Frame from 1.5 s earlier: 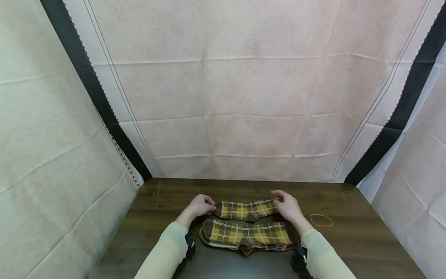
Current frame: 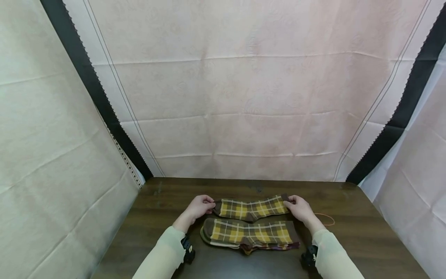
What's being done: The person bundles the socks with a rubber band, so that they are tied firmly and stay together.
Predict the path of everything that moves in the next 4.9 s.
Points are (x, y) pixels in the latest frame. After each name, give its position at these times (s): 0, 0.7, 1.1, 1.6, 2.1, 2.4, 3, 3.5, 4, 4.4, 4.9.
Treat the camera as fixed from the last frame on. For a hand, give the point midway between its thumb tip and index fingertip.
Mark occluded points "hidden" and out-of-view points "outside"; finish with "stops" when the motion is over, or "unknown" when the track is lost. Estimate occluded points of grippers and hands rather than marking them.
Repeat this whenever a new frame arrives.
yellow and brown plaid sock: (251, 210) (248, 204) (248, 215) (249, 227) (250, 232) (249, 234) (249, 234) (250, 234) (252, 231) (237, 230) (237, 231)
stack of plaid socks: (247, 236) (247, 236) (247, 236) (247, 236) (247, 236) (247, 236) (247, 236) (247, 236) (256, 242) (249, 237) (246, 236)
left hand: (213, 205) (208, 195) (205, 202) (206, 212) (206, 219) (206, 222) (205, 226) (206, 225) (238, 219) (273, 238) (274, 236)
right hand: (284, 201) (286, 198) (291, 207) (293, 218) (291, 228) (291, 231) (290, 231) (288, 233) (285, 219) (284, 215) (284, 212)

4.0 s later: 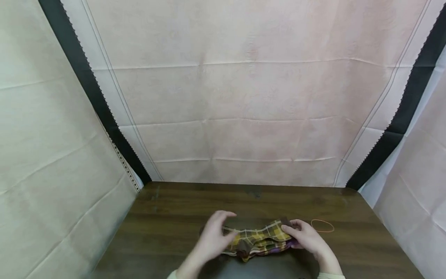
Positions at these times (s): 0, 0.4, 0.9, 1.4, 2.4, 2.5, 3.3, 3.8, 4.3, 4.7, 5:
yellow and brown plaid sock: (249, 237) (234, 236) (235, 237) (233, 236) (226, 237) stops
stack of plaid socks: (249, 250) (240, 244) (238, 243) (235, 240) stops
orange rubber band: (323, 226) (323, 226) (323, 226) (323, 226) (320, 223) (321, 223) (305, 226) (300, 225) (291, 224) (282, 217) (273, 222)
left hand: (235, 224) (271, 245) (272, 242) (268, 236) (266, 233) (266, 233) (265, 233) (264, 228) (264, 227) (267, 233) (269, 234)
right hand: (283, 225) (282, 221) (282, 218) (284, 216) (315, 231) (315, 233) (308, 216) (295, 222) (288, 217) (278, 217) (268, 225)

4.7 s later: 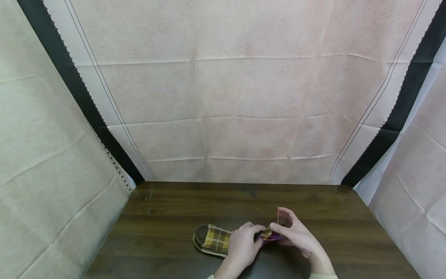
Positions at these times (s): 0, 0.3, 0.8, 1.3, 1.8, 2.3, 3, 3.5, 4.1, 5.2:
yellow and brown plaid sock: (222, 239) (222, 239) (219, 237) (213, 236) (212, 236) (213, 237) (210, 234) (216, 234) (257, 239) (256, 242)
stack of plaid socks: (227, 244) (227, 244) (224, 243) (244, 245) (244, 251) (245, 250) (242, 236) (248, 244) (255, 244) (255, 246)
orange rubber band: (278, 219) (269, 224) (264, 236) (257, 236) (258, 241) (257, 244) (254, 214) (279, 222) (269, 241) (267, 242)
left hand: (263, 234) (264, 235) (262, 233) (246, 220) (251, 227) (251, 224) (239, 208) (258, 224) (261, 244) (258, 245)
right hand: (273, 217) (264, 225) (263, 232) (266, 247) (259, 243) (257, 243) (269, 213) (275, 213) (275, 229) (268, 239)

